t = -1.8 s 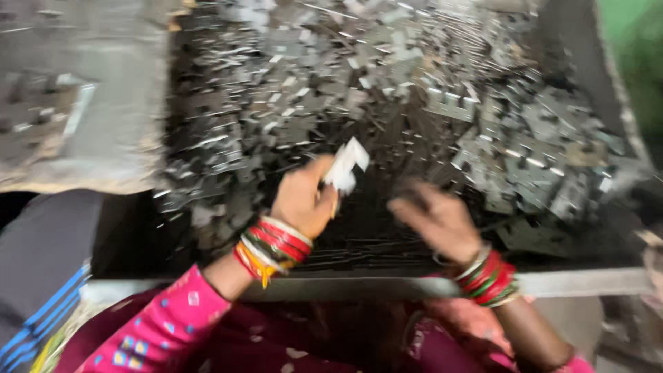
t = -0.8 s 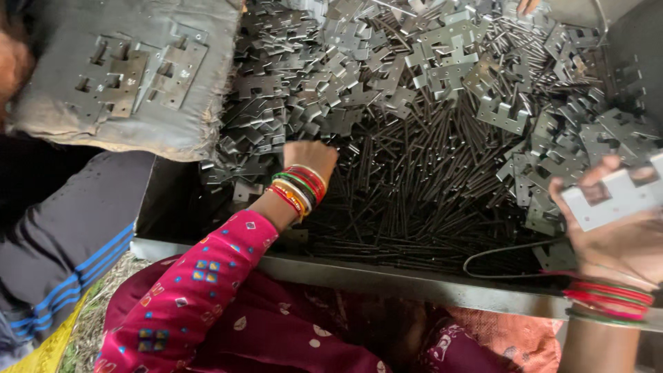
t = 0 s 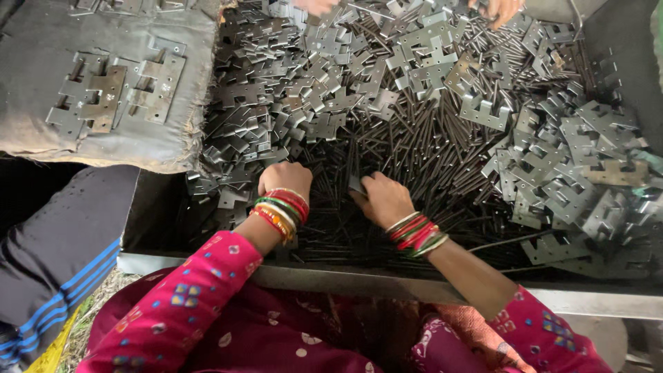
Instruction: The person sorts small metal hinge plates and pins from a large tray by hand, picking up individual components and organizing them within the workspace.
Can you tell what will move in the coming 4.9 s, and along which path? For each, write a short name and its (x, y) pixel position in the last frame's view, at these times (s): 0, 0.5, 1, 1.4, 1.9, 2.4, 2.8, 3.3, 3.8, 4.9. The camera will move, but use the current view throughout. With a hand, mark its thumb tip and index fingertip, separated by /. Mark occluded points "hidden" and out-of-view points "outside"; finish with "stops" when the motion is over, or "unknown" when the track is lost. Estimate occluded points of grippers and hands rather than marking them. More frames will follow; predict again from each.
three-knuckle steel hinge plate: (357, 184) (486, 171) (485, 207) (415, 197) (411, 192) (146, 50) (127, 89) hidden hidden hidden
two-knuckle steel hinge plate: hidden (355, 166) (347, 126) (407, 201) (409, 195) (143, 52) (122, 88) hidden hidden hidden
three-knuckle steel hinge plate: hidden hidden hidden hidden hidden (529, 175) (493, 200) (408, 179) (364, 200) (353, 131)
two-knuckle steel hinge plate: hidden (316, 206) (316, 206) (316, 206) (316, 206) (316, 206) (316, 206) (325, 193) (334, 180) (350, 132)
left hand: (294, 185)/(295, 184) (342, 164)/(340, 155) (339, 156)/(338, 118) (404, 224)/(406, 191) (387, 204)/(399, 183) (140, 81)/(128, 65) (293, 134)/(292, 121) (332, 204)/(329, 195) (324, 184)/(319, 171) (336, 156)/(347, 128)
right hand: (352, 194)/(367, 190) (454, 173)/(450, 176) (470, 191)/(457, 182) (412, 208)/(399, 193) (525, 184)/(539, 170) (570, 166)/(558, 175) (533, 190)/(523, 187) (394, 188)/(395, 183) (355, 205)/(365, 200) (463, 194)/(480, 192)

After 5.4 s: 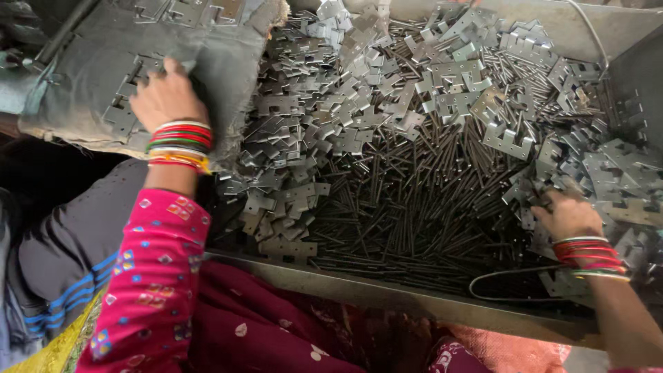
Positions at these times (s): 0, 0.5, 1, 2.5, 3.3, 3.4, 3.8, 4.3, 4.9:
three-knuckle steel hinge plate: hidden (602, 217) (374, 229) (223, 44) (184, 80) stops
three-knuckle steel hinge plate: hidden hidden hidden hidden (585, 208) (559, 226) (482, 218) (582, 233) (466, 241)
two-knuckle steel hinge plate: hidden hidden hidden hidden hidden hidden (371, 183) (373, 181) (393, 209)
left hand: (182, 79)/(166, 57) (341, 190)/(339, 187) (353, 165)/(352, 161) (216, 70)/(212, 54) (287, 191)/(285, 179) (293, 185)/(293, 177) (360, 172)/(352, 169) (379, 173)/(373, 166) (392, 207)/(393, 197)
right hand: (529, 212)/(544, 197) outside/(591, 209) (380, 237)/(379, 228) (507, 202)/(522, 197) (634, 205)/(597, 197) (631, 205)/(568, 196) (483, 191)/(477, 199) outside/(579, 205) (453, 249)/(451, 241)

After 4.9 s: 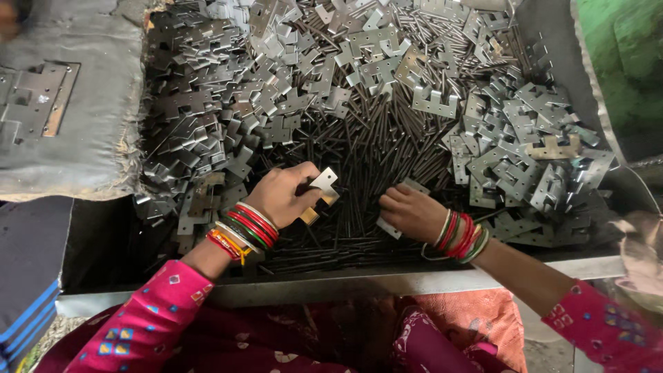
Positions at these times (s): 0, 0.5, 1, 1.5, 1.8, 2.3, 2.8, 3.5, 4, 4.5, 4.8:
three-knuckle steel hinge plate: (402, 207) (434, 190) (341, 182) (105, 102) outside outside outside outside hidden hidden hidden
two-knuckle steel hinge plate: (318, 195) (319, 168) (338, 178) (102, 101) outside outside outside outside hidden hidden hidden
three-knuckle steel hinge plate: hidden hidden hidden hidden (476, 185) (427, 172) (425, 165) (443, 123) (345, 184) (50, 57) (27, 106)
two-knuckle steel hinge plate: hidden hidden hidden hidden hidden hidden hidden (270, 108) (337, 191) (47, 58) (21, 107)
thin steel hinge pin: hidden hidden hidden hidden hidden hidden hidden (396, 139) (346, 157) hidden hidden
left hand: (320, 192)/(319, 182) (316, 160)/(321, 158) (330, 195)/(334, 170) (174, 104)/(169, 78) outside (224, 119)/(221, 104) (261, 162)/(265, 151) (260, 128)/(261, 99) (337, 208)/(333, 180) (54, 93)/(40, 79) (149, 100)/(115, 71)
right hand: (393, 218)/(390, 211) (423, 168)/(412, 166) (435, 186)/(445, 187) (470, 189)/(489, 177) (485, 185)/(502, 186) (467, 162)/(466, 166) (449, 134)/(414, 143) (418, 125)/(420, 124) (344, 186)/(333, 181) (478, 188)/(490, 173) (479, 191)/(483, 168)

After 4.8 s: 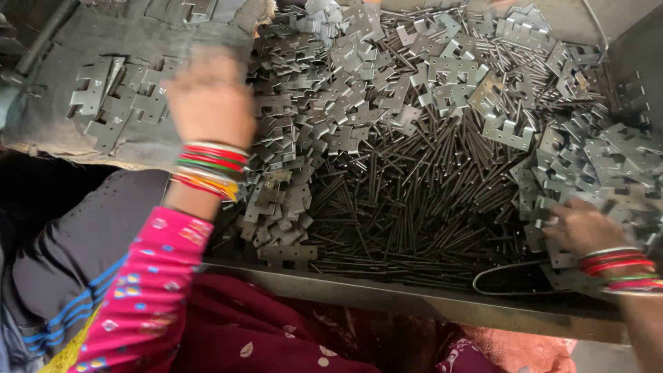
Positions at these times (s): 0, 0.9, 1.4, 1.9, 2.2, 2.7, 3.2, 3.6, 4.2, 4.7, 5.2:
three-knuckle steel hinge plate: hidden (397, 163) (386, 161) (495, 184) (391, 185) (171, 59) (154, 89) (154, 89) (154, 89) hidden hidden
two-knuckle steel hinge plate: hidden hidden (360, 212) (367, 144) (380, 193) (169, 60) (148, 90) (148, 90) (148, 90) hidden hidden
three-knuckle steel hinge plate: hidden hidden hidden hidden hidden hidden (553, 183) (410, 185) (378, 205) (527, 186) (421, 199)
two-knuckle steel hinge plate: hidden hidden hidden hidden hidden hidden hidden hidden (282, 160) (351, 181) (398, 213)
thin steel hinge pin: hidden hidden hidden hidden hidden hidden hidden hidden hidden (466, 206) (410, 175)
left hand: (243, 99)/(224, 71) (311, 147)/(312, 138) (361, 200)/(367, 185) (358, 168)/(364, 139) (379, 204)/(379, 177) (167, 86)/(157, 69) (287, 144)/(284, 136) (276, 139)/(274, 133) (332, 175)/(330, 171) (348, 167)/(347, 142) (397, 222)/(397, 200)
right hand: (542, 232)/(550, 208) (398, 172)/(407, 167) (386, 178)/(398, 169) (477, 169)/(467, 167) (400, 194)/(388, 189) (515, 187)/(543, 182) (575, 183)/(556, 173) (404, 194)/(407, 182) (390, 216)/(389, 202) (502, 191)/(497, 189) (425, 199)/(411, 197)

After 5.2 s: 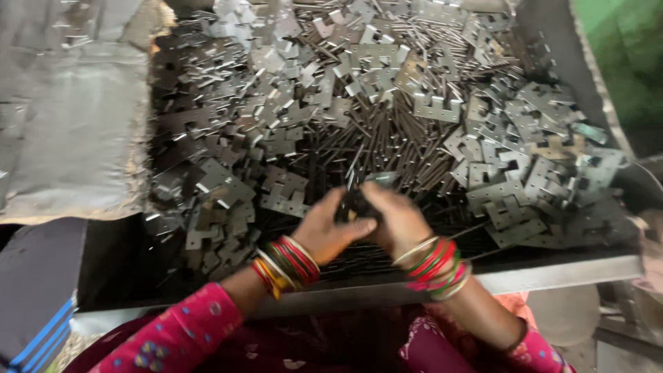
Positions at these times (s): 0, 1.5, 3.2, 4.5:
three-knuckle steel hinge plate: (373, 189) (66, 110) hidden hidden
two-knuckle steel hinge plate: (350, 207) (59, 113) hidden hidden
three-knuckle steel hinge plate: hidden (443, 171) hidden (42, 131)
two-knuckle steel hinge plate: (285, 192) (278, 181) hidden (35, 133)
three-knuckle steel hinge plate: hidden hidden (471, 174) (389, 149)
two-knuckle steel hinge plate: hidden hidden (295, 175) (310, 189)
left hand: (350, 217)/(347, 195) (307, 205)/(305, 203) (91, 91)/(34, 73) (303, 170)/(303, 157)
right hand: (371, 189)/(360, 189) (429, 168)/(420, 170) (465, 195)/(478, 183) (369, 158)/(373, 151)

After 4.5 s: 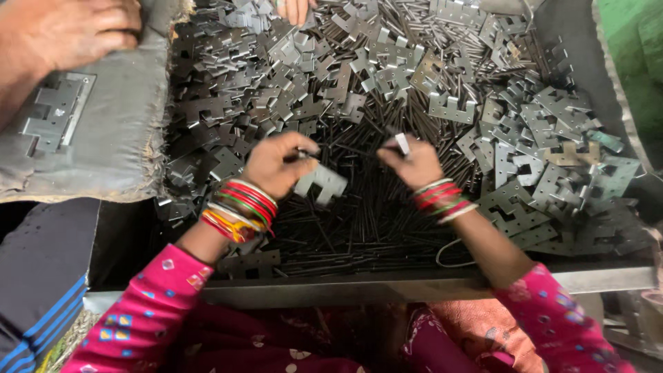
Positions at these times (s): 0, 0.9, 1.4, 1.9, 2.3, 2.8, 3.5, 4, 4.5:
three-knuckle steel hinge plate: (402, 145) (242, 92) (184, 105) (123, 118) (123, 118) (123, 118) hidden hidden hidden
two-knuckle steel hinge plate: (321, 182) (244, 94) (177, 102) (99, 111) (99, 111) (99, 111) hidden hidden hidden
three-knuckle steel hinge plate: hidden hidden hidden (545, 122) (373, 169) (442, 151) (352, 161) (309, 115) (12, 88)
two-knuckle steel hinge plate: hidden hidden hidden hidden (284, 146) (298, 141) (348, 160) (306, 117) (9, 90)
three-knuckle steel hinge plate: hidden hidden hidden hidden hidden hidden hidden (466, 165) (500, 178)
left hand: (314, 163)/(315, 150) (235, 133)/(233, 106) (161, 99)/(115, 66) (259, 178)/(258, 175) (284, 154)/(284, 144) (275, 149)/(280, 127) (337, 182)/(338, 157) (278, 145)/(288, 115) (4, 117)/outside
right hand: (379, 153)/(384, 147) (441, 160)/(458, 153) (458, 158)/(472, 144) (553, 169)/(544, 163) (362, 180)/(369, 181) (416, 161)/(416, 161) (426, 180)/(448, 174) (471, 159)/(466, 155) (529, 160)/(514, 164)

